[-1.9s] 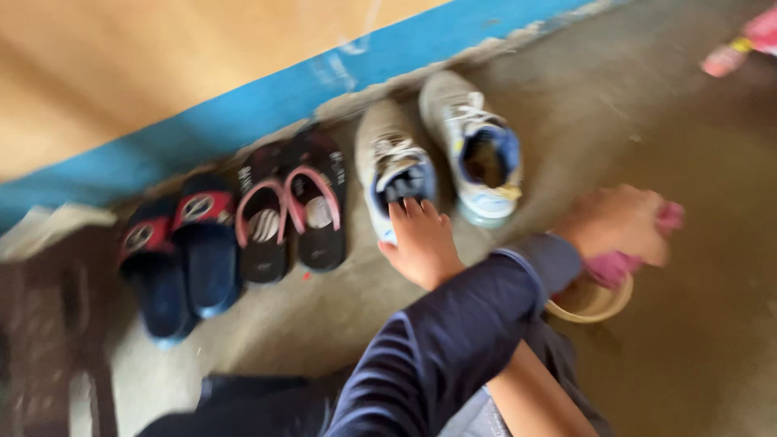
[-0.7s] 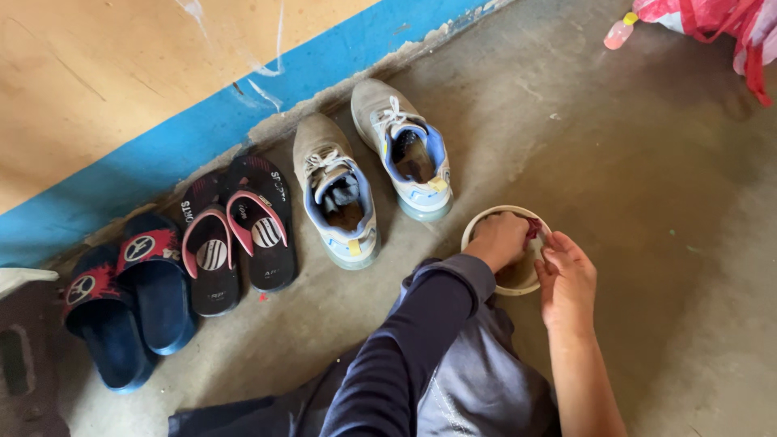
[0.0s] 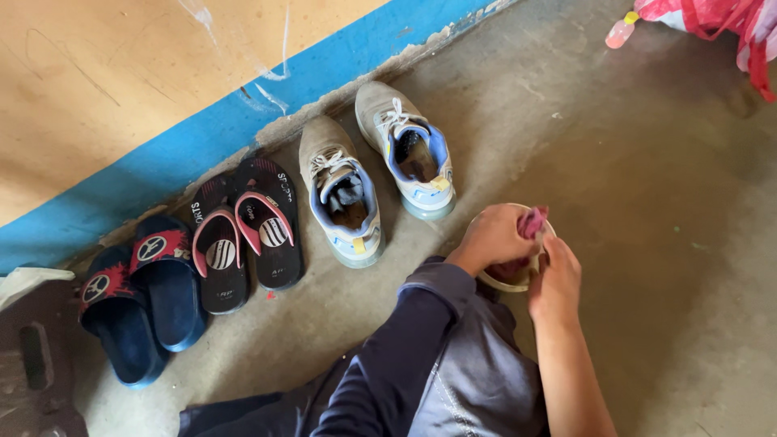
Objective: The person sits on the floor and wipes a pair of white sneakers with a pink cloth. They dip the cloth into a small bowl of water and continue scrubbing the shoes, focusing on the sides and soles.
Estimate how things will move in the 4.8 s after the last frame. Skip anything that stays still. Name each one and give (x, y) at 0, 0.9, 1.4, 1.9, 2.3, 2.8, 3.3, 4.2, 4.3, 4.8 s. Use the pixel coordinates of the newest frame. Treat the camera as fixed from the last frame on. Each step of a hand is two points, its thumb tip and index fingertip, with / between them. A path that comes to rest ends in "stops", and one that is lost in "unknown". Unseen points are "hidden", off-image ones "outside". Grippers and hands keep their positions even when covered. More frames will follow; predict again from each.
pink cloth: (531, 226) (524, 225) (527, 223) (530, 223) (514, 237) (535, 238) (541, 239) (537, 227) (540, 234) hidden
left hand: (535, 247)/(530, 230) (536, 237)/(512, 237) (536, 235)/(518, 233) (544, 230)/(530, 231) (534, 230)/(529, 224) (538, 243)/(529, 231) (542, 244)/(531, 231) (548, 239)/(539, 210) (547, 241)/(538, 221) (546, 242)/(535, 235)
right hand: (551, 236)/(544, 228) (527, 224)/(515, 213) (486, 242)/(492, 233) (549, 232)/(542, 218) (550, 222)/(526, 213) (523, 246)/(530, 241) (507, 244)/(514, 238) (553, 215)/(529, 208) (548, 213)/(529, 207) (495, 254)/(502, 240)

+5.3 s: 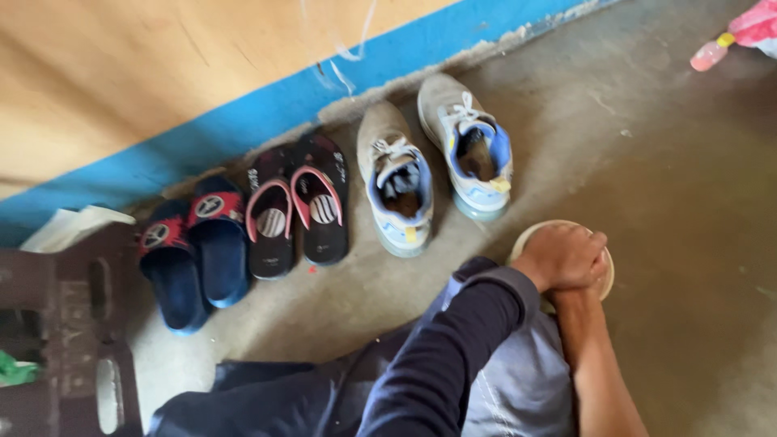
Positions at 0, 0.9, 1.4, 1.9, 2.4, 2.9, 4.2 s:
pink cloth: hidden (529, 207) (357, 135) (373, 135) (331, 156) (361, 158) (355, 196)
white sneaker with blue lining: (395, 180) (395, 180) (376, 193) (391, 192) (401, 215) (398, 201) (403, 199)
left hand: (600, 256)/(588, 250) (536, 192)/(521, 175) (364, 127)/(342, 113) (375, 121)/(359, 115) (328, 140)/(314, 129) (369, 161)/(356, 142) (356, 188)/(349, 180)
right hand: (529, 244)/(531, 235) (586, 162)/(569, 147) (383, 161)/(383, 167) (414, 145)/(409, 159) (410, 179)/(411, 176) (387, 177)/(386, 177) (395, 182)/(396, 186)

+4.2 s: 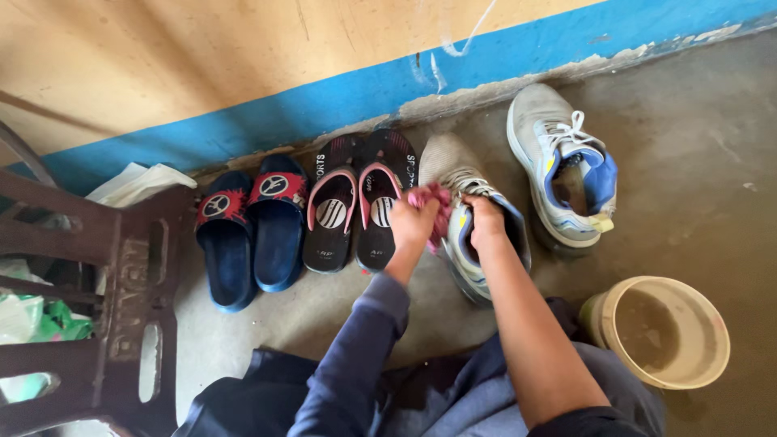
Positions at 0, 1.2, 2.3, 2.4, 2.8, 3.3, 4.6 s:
pink cloth: (431, 206) (439, 249) (423, 167) (430, 174) (436, 207) (456, 284) (445, 244)
white sneaker with blue lining: (471, 216) (469, 211) (481, 209) (490, 208) (490, 214) (489, 216) (481, 210)
black flip-flop with pink strap: (382, 200) (378, 251) (360, 232) (362, 240) (351, 270) (337, 291) (334, 294)
left hand: (436, 199)/(428, 188) (438, 243)/(426, 231) (431, 134)/(435, 125) (431, 141)/(434, 133) (431, 171)/(431, 164) (453, 243)/(452, 245) (433, 207)/(434, 199)
right hand: (464, 195)/(464, 199) (465, 191)/(462, 189) (481, 193)/(474, 195) (484, 192)/(478, 194) (484, 194)/(481, 192) (485, 192)/(488, 187) (479, 191)/(473, 190)

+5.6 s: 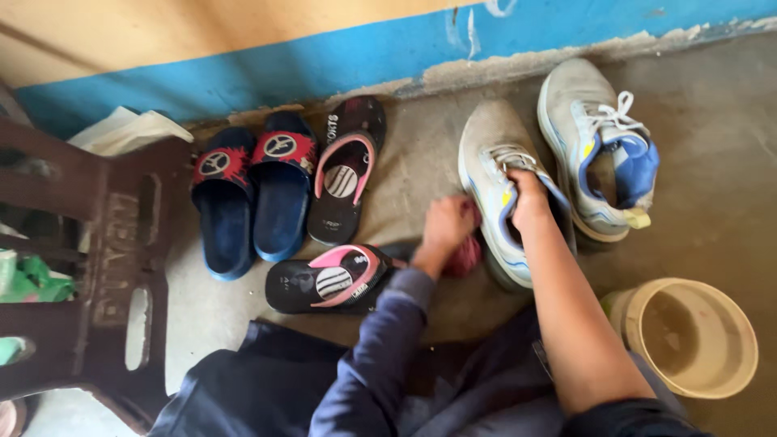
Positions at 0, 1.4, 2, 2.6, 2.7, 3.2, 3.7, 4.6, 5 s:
pink cloth: (464, 249) (433, 183) (440, 215) (440, 230) (443, 206) (441, 242) (451, 286) (435, 255) (439, 295)
white sneaker with blue lining: (510, 192) (485, 180) (491, 178) (491, 169) (490, 168) (498, 170) (496, 171) (482, 165) (480, 165)
black flip-flop with pink strap: (338, 279) (338, 279) (338, 279) (325, 305) stops
left hand: (466, 204)/(469, 198) (449, 167)/(437, 132) (441, 201)/(446, 175) (444, 173)/(444, 172) (447, 152)/(447, 153) (440, 193)/(445, 190) (443, 263)/(434, 246) (428, 214)/(429, 203) (435, 260)/(431, 247)
right hand: (512, 169)/(504, 168) (458, 248)/(482, 228) (448, 230)/(458, 222) (450, 216)/(468, 223) (448, 217)/(463, 221) (447, 207)/(460, 213) (447, 203)/(459, 207) (435, 204)/(458, 209) (434, 202)/(454, 206)

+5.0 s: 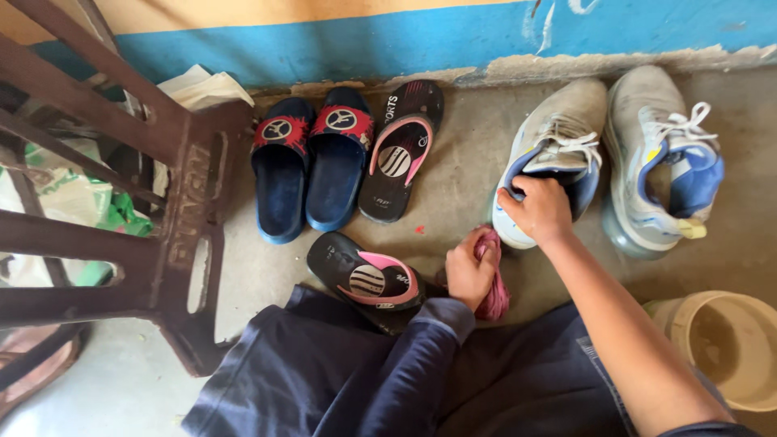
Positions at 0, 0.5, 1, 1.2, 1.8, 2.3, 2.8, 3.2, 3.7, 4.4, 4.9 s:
pink cloth: (492, 279) (474, 254) (444, 238) (445, 239) (448, 216) (447, 202) (443, 204) (442, 203) (458, 200) (453, 227) (461, 241)
white sneaker with blue lining: (551, 160) (541, 156) (515, 172) (524, 210) (507, 229) (522, 230) (515, 237) (507, 237) (517, 236) (510, 238) (509, 241)
black flip-flop with pink strap: (371, 283) (371, 283) (371, 283) (371, 283) (358, 281) (353, 276) (359, 272) (352, 274) (349, 271) (354, 276) (351, 279)
left hand: (493, 245)/(489, 234) (464, 225)/(441, 204) (417, 205)/(400, 194) (425, 203)/(411, 186) (429, 169)/(429, 152) (458, 152)/(470, 145) (456, 217)/(444, 191) (445, 210)/(442, 185) (454, 155)/(463, 136) (461, 241)/(456, 217) (456, 230)/(448, 213)
right hand: (499, 191)/(517, 197) (470, 160)/(489, 170) (450, 202)/(469, 189) (440, 191)/(467, 191) (447, 167)/(467, 179) (458, 171)/(479, 184) (465, 164)/(469, 171) (466, 164)/(469, 171) (472, 160)/(474, 172) (469, 159)/(472, 169) (459, 229)/(487, 196)

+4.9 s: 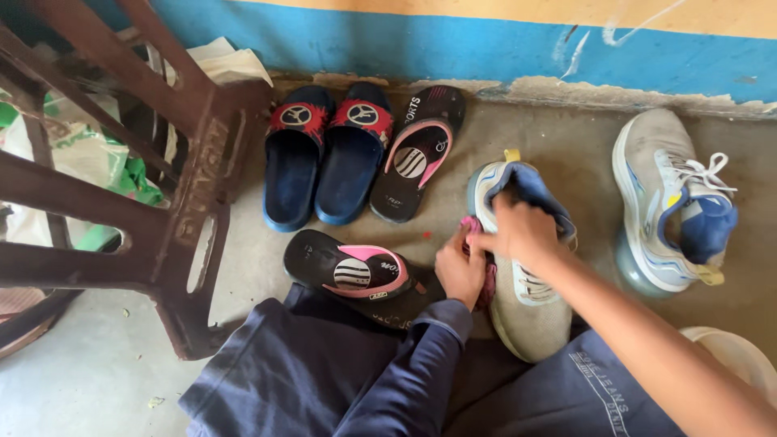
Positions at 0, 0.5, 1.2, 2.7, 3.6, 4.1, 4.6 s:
pink cloth: (478, 252) (472, 234) (514, 203) (486, 228) (486, 271) (492, 218) (491, 258)
white sneaker with blue lining: (524, 257) (538, 257) (564, 253) (566, 253) (564, 250) stops
left hand: (475, 240)/(468, 222) (469, 203)/(465, 196) (524, 190)/(524, 164) (545, 181)/(550, 173) (552, 248)/(560, 241) (556, 181)/(568, 168) (554, 248)/(560, 239)
right hand: (476, 240)/(506, 211) (526, 232)/(520, 216) (561, 203)/(555, 200) (567, 199)/(564, 213) (569, 199)/(568, 213) (579, 194)/(573, 209) (580, 193)/(576, 213)

